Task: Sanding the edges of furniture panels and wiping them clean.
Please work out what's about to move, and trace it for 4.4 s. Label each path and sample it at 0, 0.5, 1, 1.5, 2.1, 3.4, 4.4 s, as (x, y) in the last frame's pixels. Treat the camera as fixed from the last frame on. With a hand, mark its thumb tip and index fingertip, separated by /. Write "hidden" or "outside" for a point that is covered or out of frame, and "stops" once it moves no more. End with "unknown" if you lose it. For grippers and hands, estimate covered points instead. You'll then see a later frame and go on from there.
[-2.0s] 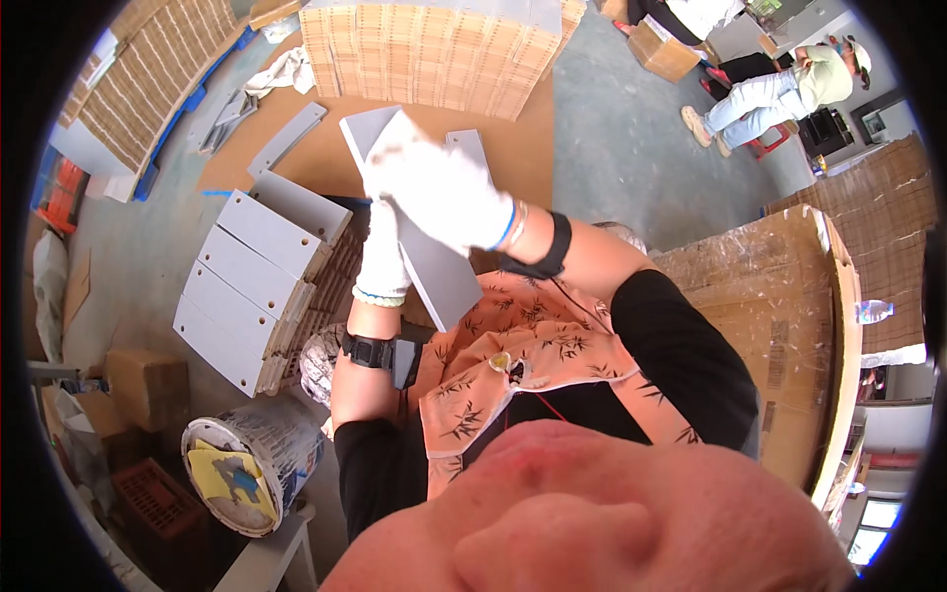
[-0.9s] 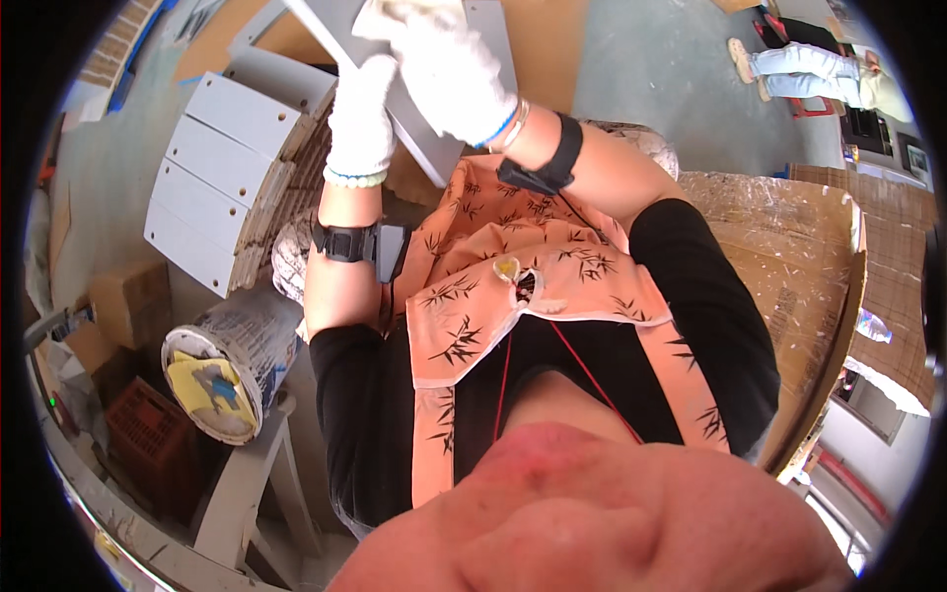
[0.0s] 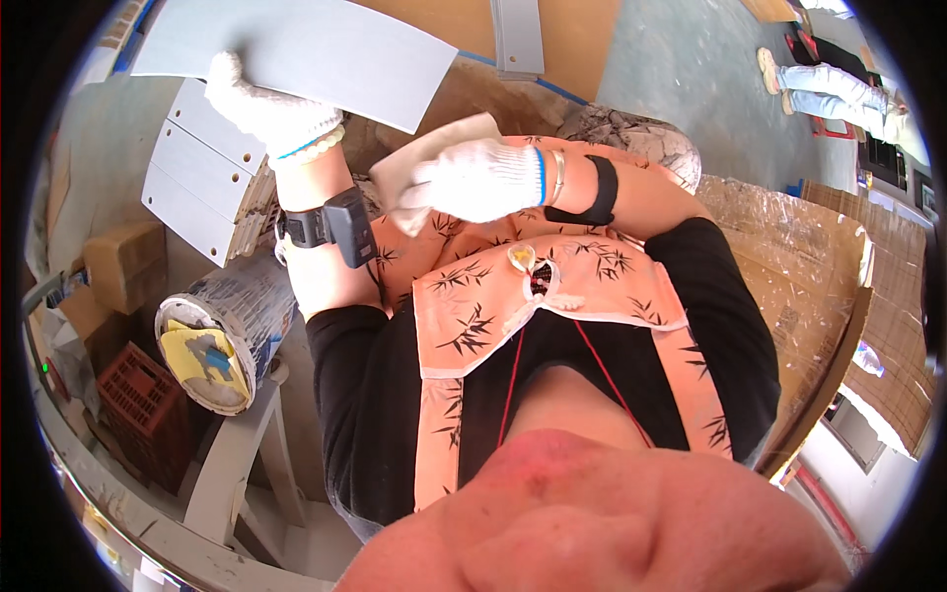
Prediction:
gray rectangular furniture panel: (296, 47) (386, 43) (470, 44) (525, 86) (467, 75) (382, 26) (279, 63)
folded white wiping cloth: (422, 163) (458, 12) hidden hidden (464, 6) (497, 109) (461, 89)
left hand: (227, 41)/outside (304, 30)/outside (437, 48)/(491, 24) (500, 83)/(511, 68) (446, 21)/(429, 18) (317, 10)/outside (272, 96)/outside
right hand: (445, 181)/(430, 176) (481, 60)/(461, 23) outside outside (496, 39)/(488, 6) (460, 90)/(452, 61) (472, 128)/(434, 109)

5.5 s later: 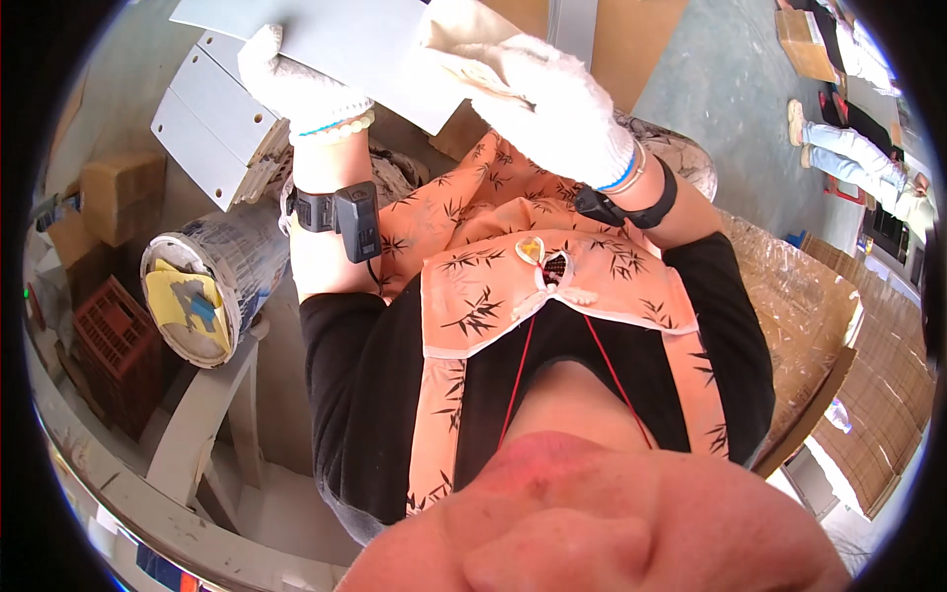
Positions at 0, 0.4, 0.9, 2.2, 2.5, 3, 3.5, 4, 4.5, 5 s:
gray rectangular furniture panel: (337, 33) (285, 65) (230, 147) (267, 122) (490, 40) (600, 69) (613, 80) (599, 80) stops
folded white wiping cloth: (471, 47) (488, 81) hidden hidden (293, 52) stops
left hand: (279, 22)/outside (200, 80)/outside (136, 208)/(122, 75) (191, 185)/outside (438, 66)/outside (590, 70)/(632, 63) (611, 82)/(634, 86) (597, 79)/(622, 86) (583, 86)/(623, 99) (587, 89)/(619, 93)
right hand: (471, 98)/(456, 61) (492, 82)/(467, 52) (210, 192)/(197, 190) unknown

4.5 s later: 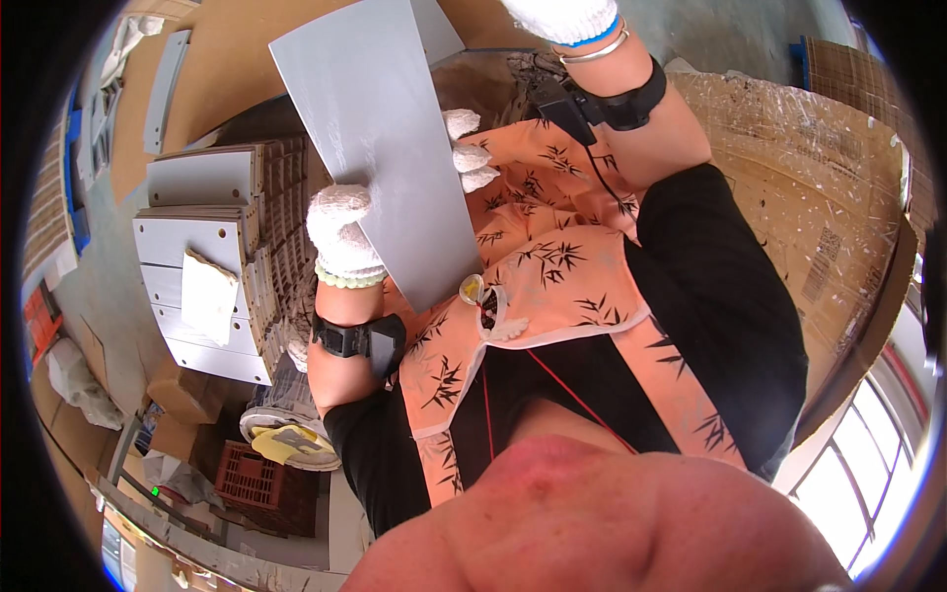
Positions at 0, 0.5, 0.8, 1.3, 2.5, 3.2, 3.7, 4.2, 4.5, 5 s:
gray rectangular furniture panel: (383, 145) (384, 147) (383, 151) (381, 152) (382, 153) (384, 153) (381, 155) (333, 157) (246, 195) (234, 204)
blue sanding block: hidden hidden hidden hidden hidden hidden hidden hidden (379, 60) (357, 106)
left hand: (355, 196)/(441, 103) (360, 198)/(432, 100) (358, 203)/(429, 102) (356, 204)/(428, 103) (353, 203)/(425, 106) (351, 200)/(430, 108) (351, 201)/(427, 107) (294, 190)/(364, 78) (178, 228)/(189, 136) (165, 239)/(172, 156)
right hand: outside outside outside outside outside outside outside outside (368, 21)/outside (364, 99)/(332, 59)

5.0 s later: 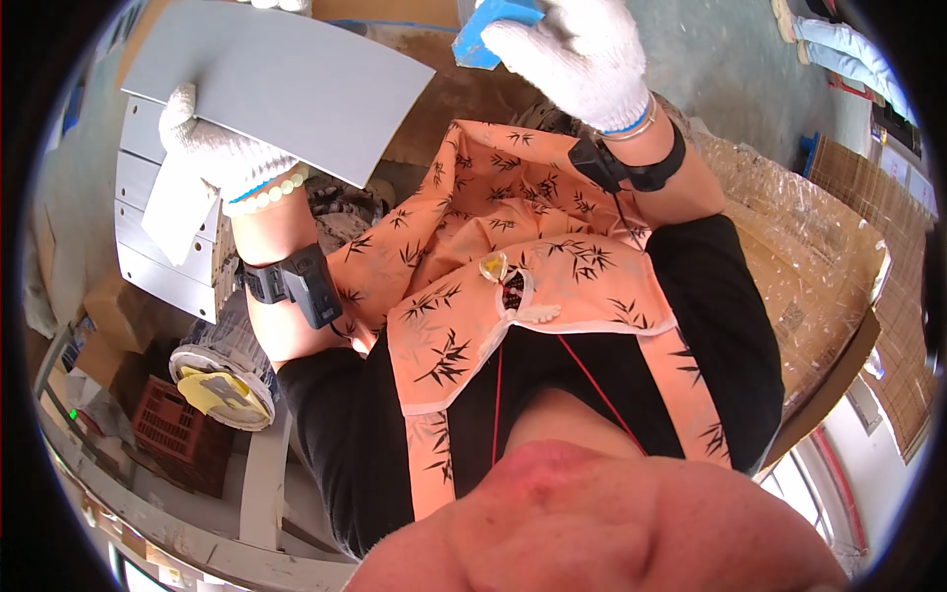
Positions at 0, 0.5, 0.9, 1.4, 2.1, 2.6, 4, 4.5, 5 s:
gray rectangular furniture panel: (274, 81) (222, 78) (225, 78) (225, 81) (225, 86) (227, 83) (231, 78) (240, 77) (248, 77)
blue sanding block: (493, 33) (458, 58) (441, 62) (435, 69) (428, 81) (429, 73) (427, 84) (430, 80) (438, 73)
left hand: (181, 86)/(231, 2) (154, 115)/(189, 15) (148, 121)/(173, 26) unknown
right hand: (498, 31)/outside (455, 34)/(461, 19) (456, 21)/(450, 19) (444, 30)/(442, 28) (428, 46)/(428, 43) (433, 37)/(434, 36) (424, 53)/(426, 46) (425, 52)/(430, 44) (433, 41)/(435, 34)

